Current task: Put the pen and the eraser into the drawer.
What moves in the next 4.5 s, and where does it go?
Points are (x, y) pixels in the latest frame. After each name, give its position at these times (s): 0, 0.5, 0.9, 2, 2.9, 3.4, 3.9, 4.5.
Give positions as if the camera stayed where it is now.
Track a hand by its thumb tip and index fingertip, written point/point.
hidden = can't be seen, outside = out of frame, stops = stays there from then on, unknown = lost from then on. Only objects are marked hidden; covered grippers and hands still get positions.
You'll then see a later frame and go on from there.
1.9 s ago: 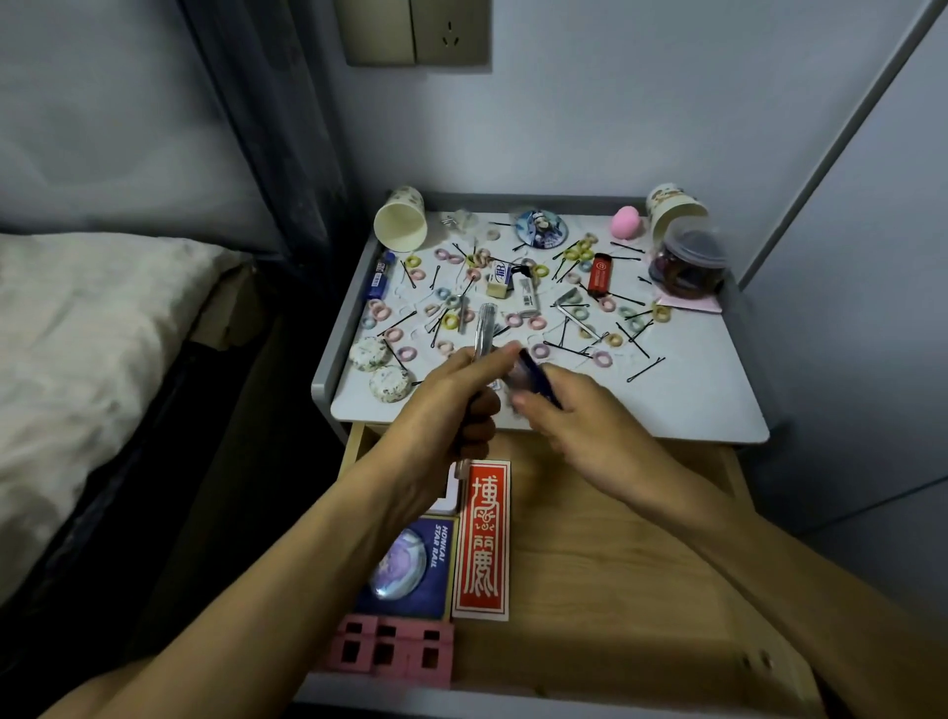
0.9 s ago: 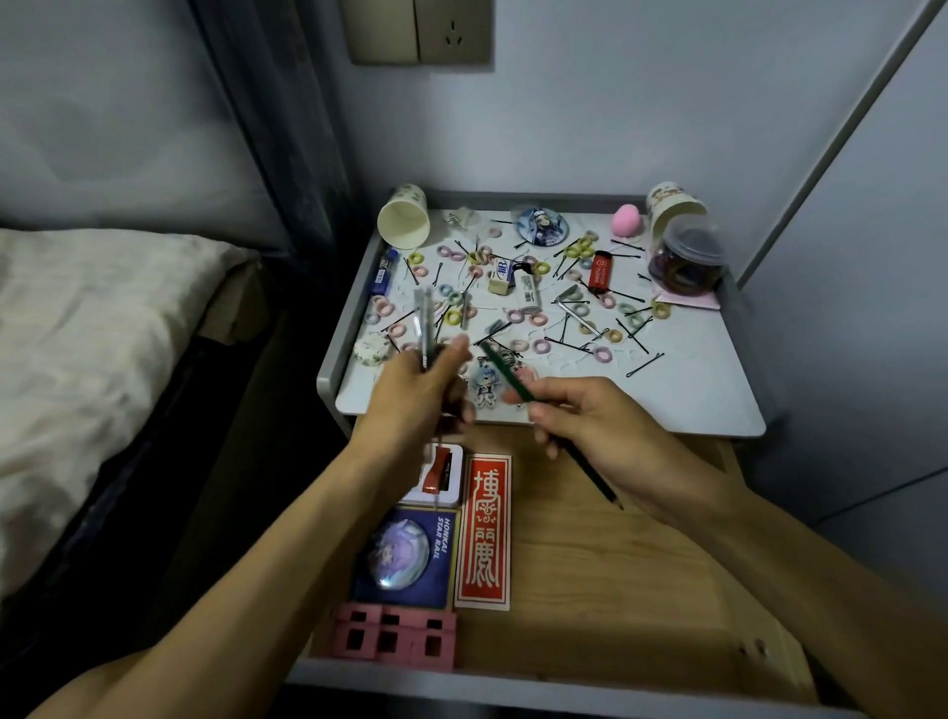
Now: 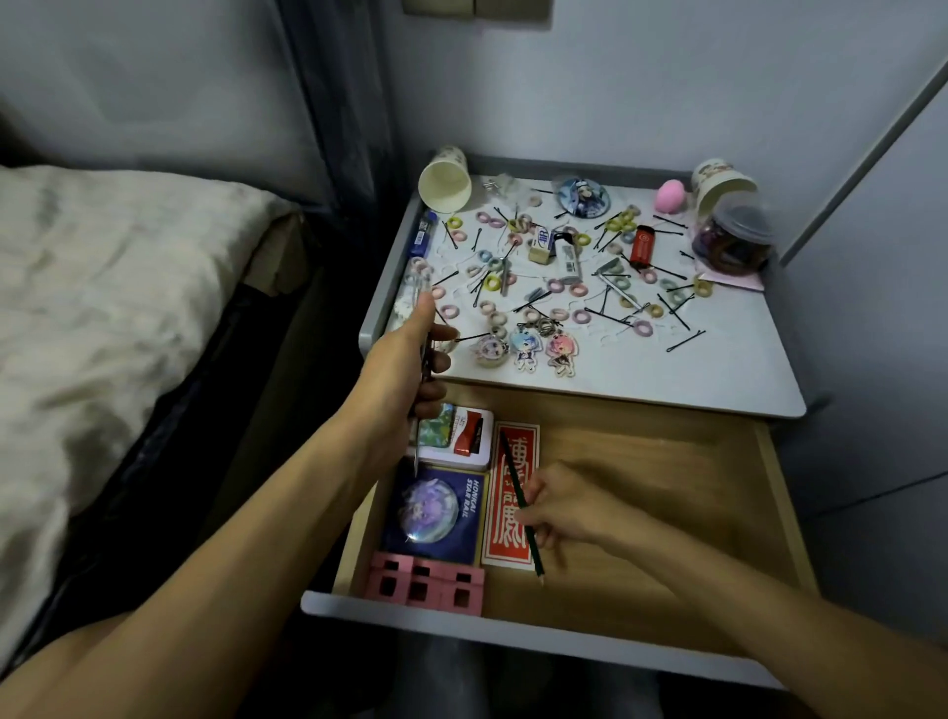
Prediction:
green pencil: (521, 504) (496, 499) (492, 500) stops
black pen with clear cap: (425, 338) (423, 335) (429, 336) (493, 385) (503, 473) (502, 470) (499, 481) (499, 481)
blue-handled screwdriver: (422, 393) (421, 393) (432, 397) hidden (430, 392) (440, 397) (530, 455) (515, 449)
left hand: (427, 292)/(458, 335) (413, 294)/(455, 322) (422, 299)/(462, 324) (525, 377)/(525, 380) (416, 352)/(425, 340) (433, 346)/(447, 343) (516, 402)/(525, 414) (455, 420)/(431, 411)
right hand: (516, 513)/(521, 502) (487, 482)/(494, 483) (493, 476)/(496, 488) (507, 435)/(507, 413) (498, 494)/(501, 498) (496, 466)/(505, 483) (515, 433)/(497, 444) (515, 450)/(516, 457)

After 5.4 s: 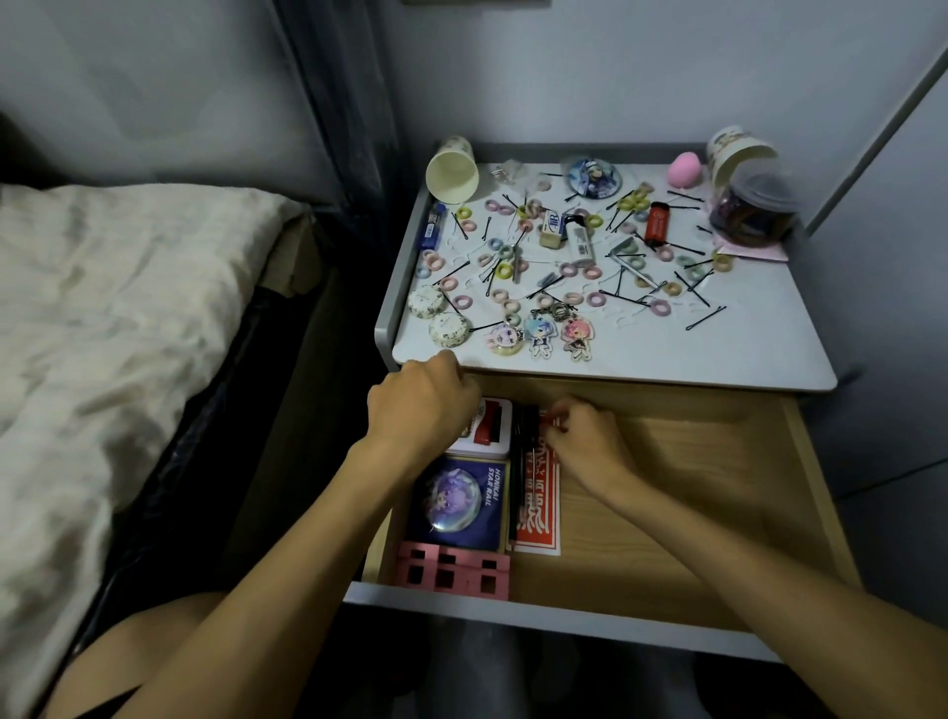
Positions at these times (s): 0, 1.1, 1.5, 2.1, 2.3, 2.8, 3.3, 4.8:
blue lighter: (432, 227) hidden hidden (558, 313) (557, 365) (537, 368) (542, 380) (542, 392)
red lighter: (656, 224) hidden hidden (629, 317) (612, 378) (565, 388) (580, 390) (543, 331)
white lighter: (578, 240) (616, 198) (636, 204) (673, 276) (660, 344) (627, 364) (624, 382) (548, 352)
left hand: (471, 372)/(456, 372) (451, 232)/(443, 208) (458, 205)/(446, 185) (585, 299)/(587, 307) (606, 340)/(602, 356) (579, 341)/(585, 367) (579, 350)/(589, 374) (509, 309)/(526, 309)
right hand: (547, 422)/(541, 417) (638, 213)/(634, 205) (649, 223)/(657, 228) (622, 302)/(620, 321) (616, 356)/(594, 375) (612, 358)/(582, 377) (616, 369)/(595, 367) (555, 422)/(548, 408)

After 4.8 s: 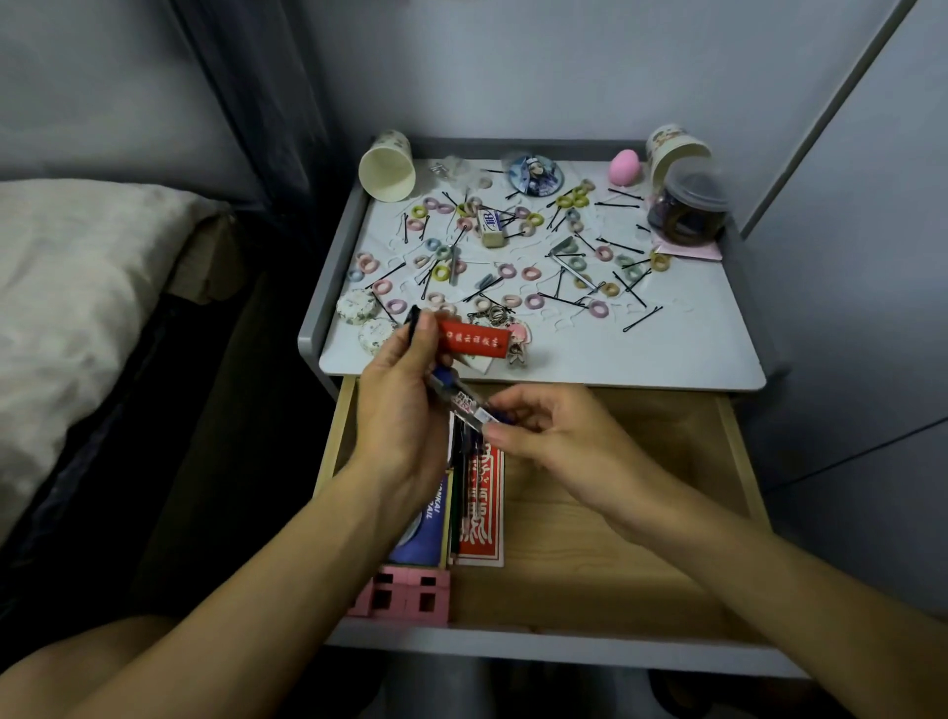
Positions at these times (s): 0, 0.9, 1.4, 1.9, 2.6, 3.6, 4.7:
blue lighter: (468, 403) (492, 447) stops
red lighter: (471, 338) (409, 369) (424, 378) (495, 450) (517, 446) hidden (510, 448)
white lighter: (474, 360) (398, 394) (412, 401) (475, 460) (443, 433) (459, 433) (530, 446)
left hand: (430, 317)/(448, 316) (374, 331)/(394, 347) (394, 338)/(413, 356) (484, 406)/(488, 421) (451, 408)/(454, 391) (453, 402)/(456, 415) (394, 422)/(374, 415)
right hand: (481, 435)/(475, 420) (494, 461)/(499, 462) (493, 459)/(500, 448) (499, 437)/(486, 437) (516, 459)/(518, 454) (485, 429)/(477, 438) (529, 451)/(536, 443)

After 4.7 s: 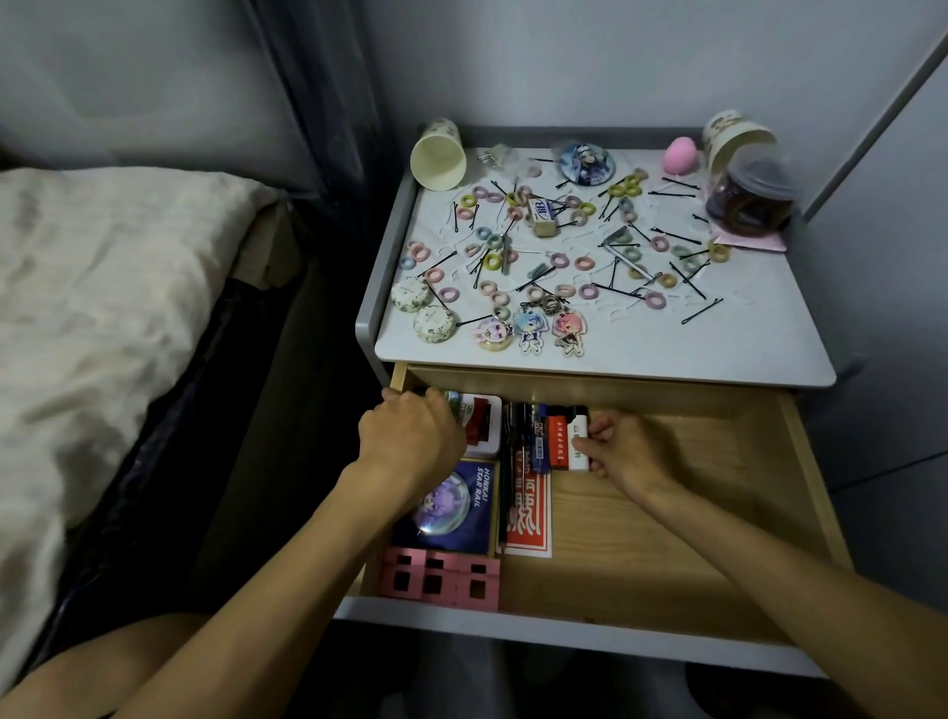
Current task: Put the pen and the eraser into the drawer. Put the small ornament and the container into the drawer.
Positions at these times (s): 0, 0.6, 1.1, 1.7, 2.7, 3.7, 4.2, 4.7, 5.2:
small pink character badge: (493, 334) (493, 334) (493, 334) (493, 334) (495, 322) (511, 383) (412, 558) (401, 573) (401, 573)
white floral round badge: (410, 293) (410, 293) (410, 293) hidden (445, 311) (435, 345) (406, 394) (404, 395) (421, 412)
white floral round badge: (436, 323) (436, 323) (436, 323) (436, 323) hidden (446, 357) hidden hidden hidden
left hand: (448, 410)/(426, 403) (487, 387)/(467, 386) (559, 273)/(560, 279) (400, 288)/(408, 263) (450, 306)/(449, 284) (451, 365)/(453, 344) (416, 399)/(418, 379) (416, 402)/(416, 378) (429, 418)/(436, 391)
right hand: (578, 444)/(584, 435) (612, 426)/(599, 422) (669, 315)/(652, 311) (519, 326)/(515, 298) (483, 346)/(481, 303) (516, 390)/(503, 382) (411, 555)/(405, 524) (395, 561)/(395, 536) (464, 442)/(448, 450)

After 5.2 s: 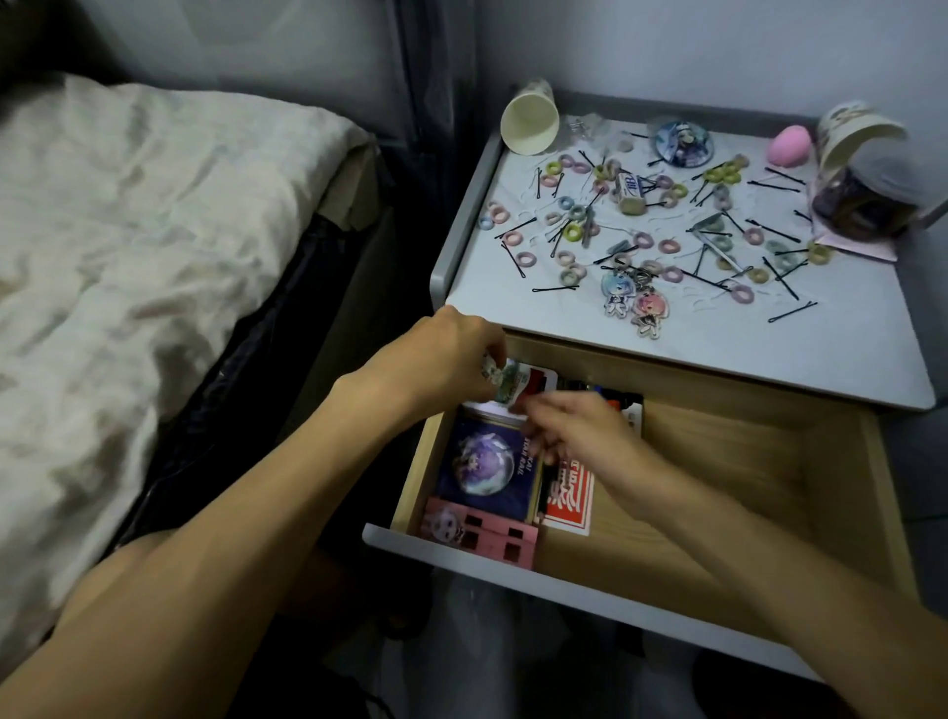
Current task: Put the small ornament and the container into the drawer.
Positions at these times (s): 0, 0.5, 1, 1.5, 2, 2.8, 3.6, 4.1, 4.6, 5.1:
white floral round badge: (493, 369) (510, 377) (529, 385) (532, 398) (538, 417) (495, 541) stops
round lidded plastic container: (870, 191) (870, 191) (870, 191) (870, 191) (870, 191) (870, 191) (870, 191) (897, 172) (895, 152) (899, 155)
large blue anime badge: (683, 144) (683, 144) (683, 144) (683, 144) (683, 144) (683, 144) (683, 144) (683, 144) (697, 146) (705, 105)
left hand: (496, 379)/(505, 354) (546, 405)/(543, 351) (545, 417)/(529, 374) (545, 417)/(532, 385) (486, 372)/(497, 340) (471, 370)/(469, 360) (555, 332)/(561, 321) (717, 149)/(708, 133) (703, 143)/(675, 116) (713, 93)/(696, 100)
right hand: (525, 409)/(507, 413) (526, 396)/(520, 388) (524, 396)/(521, 399) (516, 411)/(518, 401) (522, 443)/(529, 408) (506, 521)/(471, 502) (636, 390)/(622, 373) (836, 201)/(913, 150) (831, 190)/(939, 107) (843, 170)/(935, 99)

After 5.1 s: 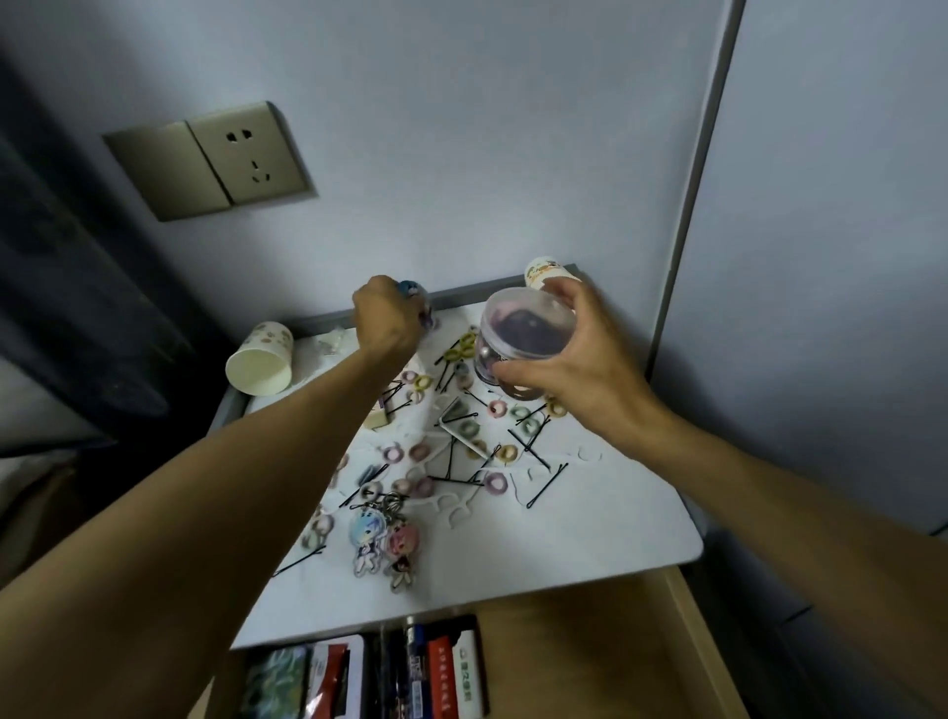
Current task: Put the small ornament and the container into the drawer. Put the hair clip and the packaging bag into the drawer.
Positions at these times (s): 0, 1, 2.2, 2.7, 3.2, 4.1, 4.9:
round lidded plastic container: (524, 341) outside outside outside outside outside hidden
large blue anime badge: (413, 301) (204, 648) (144, 668) (173, 717) outside outside outside
left hand: (410, 293)/(403, 300) (176, 647)/(229, 642) (97, 674)/(120, 652) (140, 700)/(163, 686) (134, 712)/(164, 700) (178, 674)/(213, 635) (318, 449)/(314, 439)
right hand: (486, 369)/(538, 281) outside/(291, 708) outside outside/(135, 661) outside (282, 698)/(274, 659) (362, 413)/(370, 376)

